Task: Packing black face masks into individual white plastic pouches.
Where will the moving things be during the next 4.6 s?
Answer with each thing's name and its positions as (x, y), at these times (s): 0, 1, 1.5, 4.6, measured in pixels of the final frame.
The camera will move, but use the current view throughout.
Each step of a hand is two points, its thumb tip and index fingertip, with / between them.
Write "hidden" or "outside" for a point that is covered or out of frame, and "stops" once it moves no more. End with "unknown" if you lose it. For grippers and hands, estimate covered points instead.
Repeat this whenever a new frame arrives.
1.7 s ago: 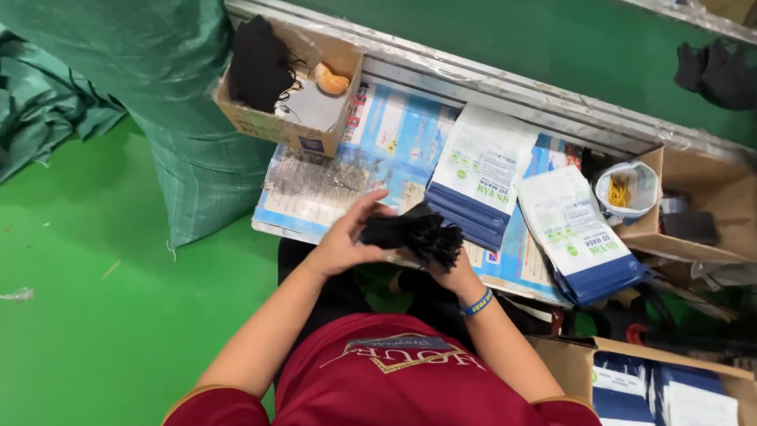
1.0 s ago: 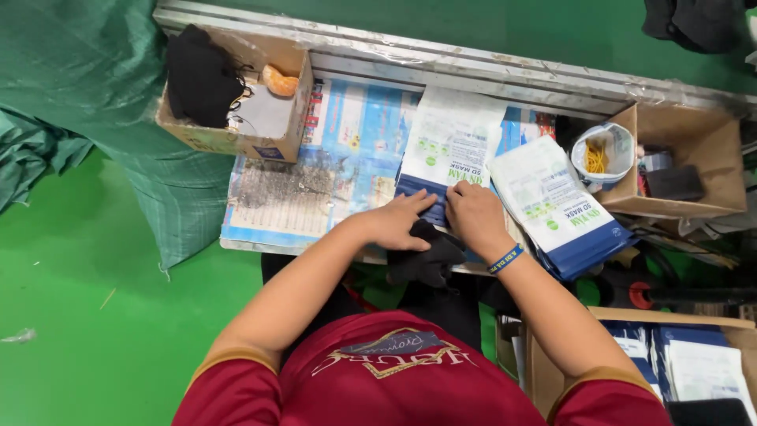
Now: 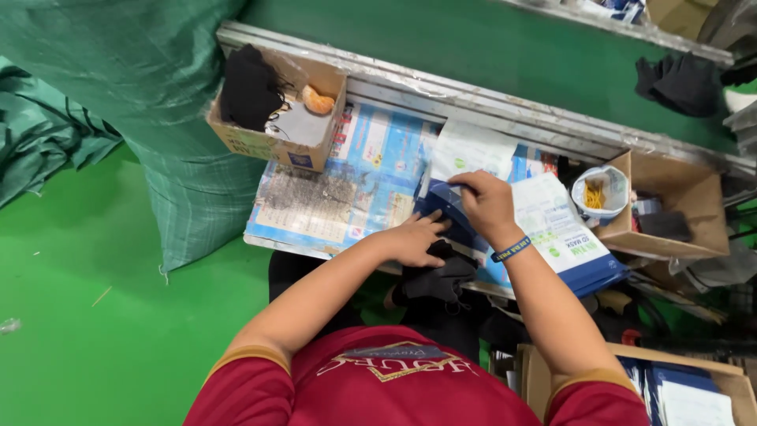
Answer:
stack of black face masks: (435, 276) (387, 214) hidden hidden
white and blue plastic pouch: (467, 175) (440, 214) (411, 325) hidden
left hand: (438, 264)/(443, 239) (402, 229)/(415, 217) (413, 334)/(413, 338) (291, 281)/(287, 278)
right hand: (465, 186)/(453, 178) (397, 242)/(395, 209) (414, 324)/(406, 303) (461, 316)/(500, 304)

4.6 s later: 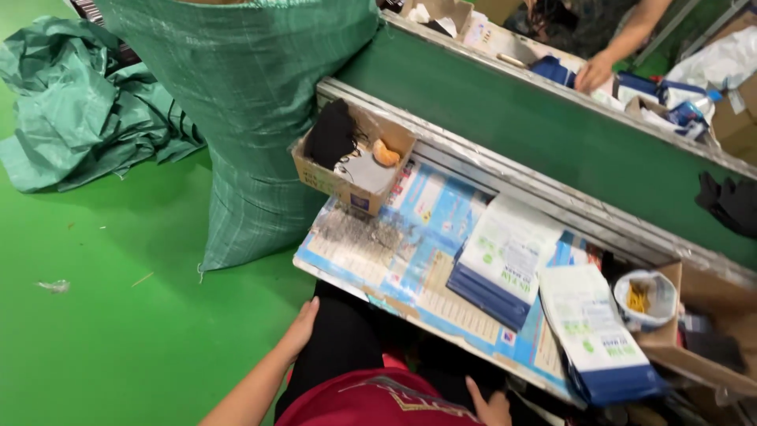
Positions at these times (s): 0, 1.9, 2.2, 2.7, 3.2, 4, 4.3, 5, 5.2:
stack of black face masks: (730, 202) (631, 138) (561, 103) (556, 116) (452, 247) (435, 294) (482, 334) (493, 312) (478, 277)
right hand: (468, 377)/(509, 375) (593, 166)/(619, 162) (530, 146)/(547, 134) (548, 144)/(557, 131) (430, 289)/(437, 256) (500, 305)/(496, 289) (493, 304)/(493, 293) (506, 275)/(494, 265) (499, 277)/(487, 266)

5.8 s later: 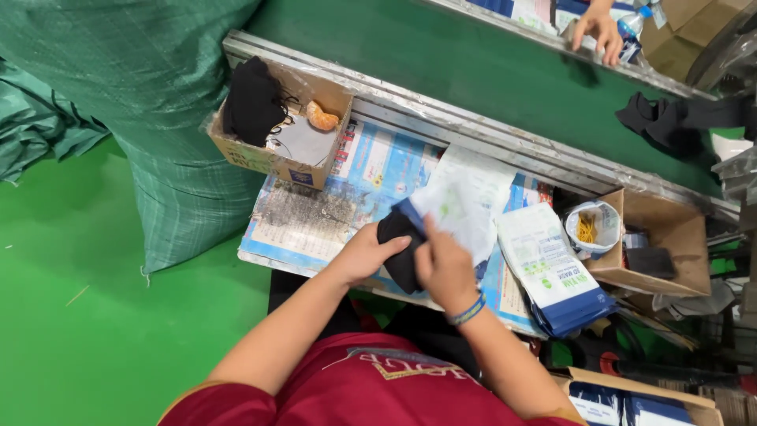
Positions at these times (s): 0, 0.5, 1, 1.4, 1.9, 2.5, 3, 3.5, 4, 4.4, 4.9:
stack of black face masks: (402, 248) (393, 239) (421, 320) hidden hidden hidden hidden hidden hidden hidden hidden
white and blue plastic pouch: (450, 215) (445, 234) (435, 320) (440, 300) (461, 308) (444, 85) hidden hidden hidden hidden hidden
left hand: (406, 236)/(411, 230) (414, 249)/(423, 239) (422, 339)/(419, 335) (424, 309)/(422, 301) (455, 296)/(441, 285) (362, 108)/(367, 121) (347, 194)/(349, 186) (338, 232)/(334, 214) (340, 233)/(338, 223) stops
right hand: (420, 246)/(425, 214) (415, 275)/(417, 244) (437, 337)/(431, 290) (442, 300)/(446, 294) (495, 289)/(495, 281) (601, 271)/(586, 271) (490, 276)/(479, 276) (480, 274)/(483, 266) (478, 277)/(494, 267) (475, 278)/(492, 267) (478, 275)/(490, 260)

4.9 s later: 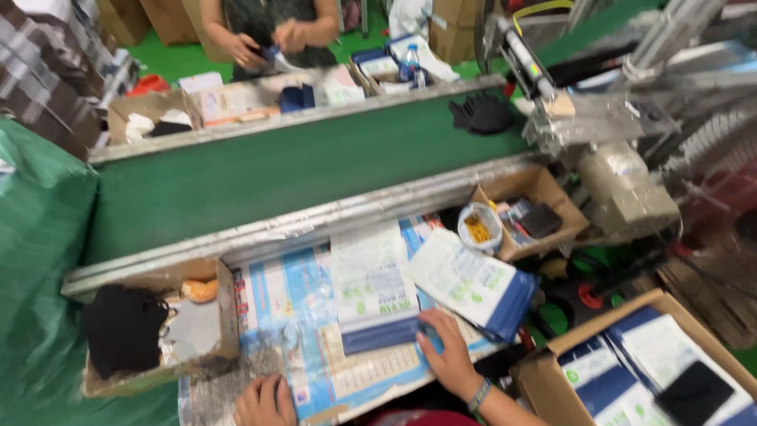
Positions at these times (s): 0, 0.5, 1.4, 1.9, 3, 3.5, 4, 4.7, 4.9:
stack of black face masks: (483, 115) (483, 115) (305, 180) (324, 219) (340, 381) (391, 408) (403, 407) (327, 376) (329, 373)
white and blue plastic pouch: (374, 284) (374, 284) (374, 284) (374, 284) (374, 284) (356, 312) (341, 307) (335, 322) (343, 326)
left hand: (284, 382)/(276, 375) (296, 375)/(290, 368) (294, 188)/(268, 197) (324, 229)/(286, 199) (309, 413)/(309, 383) (379, 410)/(374, 391) (389, 421)/(384, 401) (306, 380)/(317, 354) (311, 371)/(317, 345)
right hand: (421, 336)/(421, 317) (413, 281)/(408, 278) (324, 186)/(328, 174) (341, 200)/(335, 183) (352, 385)/(336, 361) (380, 350)/(374, 341) (356, 337)/(335, 326) (352, 329)/(337, 329) (348, 334)/(334, 332)

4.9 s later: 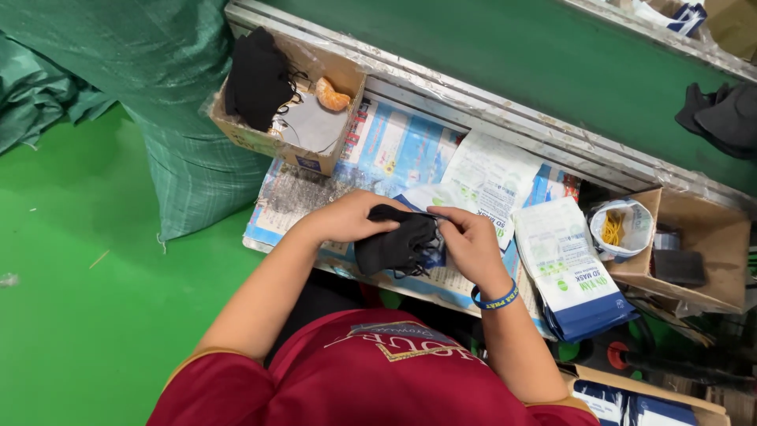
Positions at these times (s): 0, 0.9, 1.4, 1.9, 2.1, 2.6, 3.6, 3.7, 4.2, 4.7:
white and blue plastic pouch: (431, 217) (437, 274) (447, 286) (445, 227) outside hidden hidden hidden hidden hidden
stack of black face masks: (719, 116) (719, 116) (719, 116) (719, 116) (719, 116) (560, 58) (398, 209) (390, 219) (383, 233) (399, 266)
left hand: (395, 230)/(411, 214) (424, 303)/(434, 295) (435, 265)/(441, 231) (419, 179)/(411, 180) outside (488, 62)/(466, 53) (389, 237)/(385, 174) (383, 245)/(380, 185) (385, 243)/(378, 191) (375, 272)/(389, 240)
right hand: (442, 226)/(429, 216) (420, 310)/(408, 275) (459, 265)/(457, 264) (528, 210)/(527, 195) (623, 126)/(642, 108) (565, 86)/(581, 80) (398, 245)/(411, 190) (387, 245)/(404, 194) (382, 244)/(399, 214) (414, 270)/(416, 242)

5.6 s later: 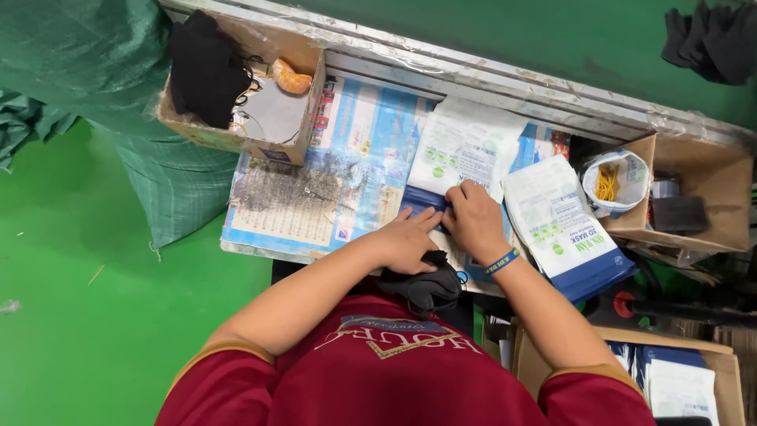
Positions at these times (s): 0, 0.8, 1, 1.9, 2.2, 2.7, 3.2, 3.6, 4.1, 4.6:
stack of black face masks: (423, 284) (427, 283) (427, 283) (388, 203) (385, 204) (386, 208) hidden hidden hidden hidden
white and blue plastic pouch: (462, 160) (461, 159) (464, 158) (463, 176) (454, 193) (441, 212) (419, 285) (441, 275) (464, 277) (477, 274)
left hand: (432, 274)/(434, 257) (434, 273)/(437, 254) (431, 268)/(435, 247) (406, 193)/(405, 186) (404, 220)/(406, 207) (404, 231)/(418, 232) (408, 301)/(411, 294) (439, 277)/(440, 242) (445, 282)/(426, 271) (452, 284)/(431, 276)
right hand: (448, 212)/(451, 204) (449, 206)/(446, 190) (447, 195)/(436, 179) (412, 215)/(417, 175) (407, 224)/(410, 183) (397, 262)/(383, 230) (420, 292)/(413, 274) (457, 251)/(453, 235) (512, 250)/(513, 238) (522, 250)/(527, 234)

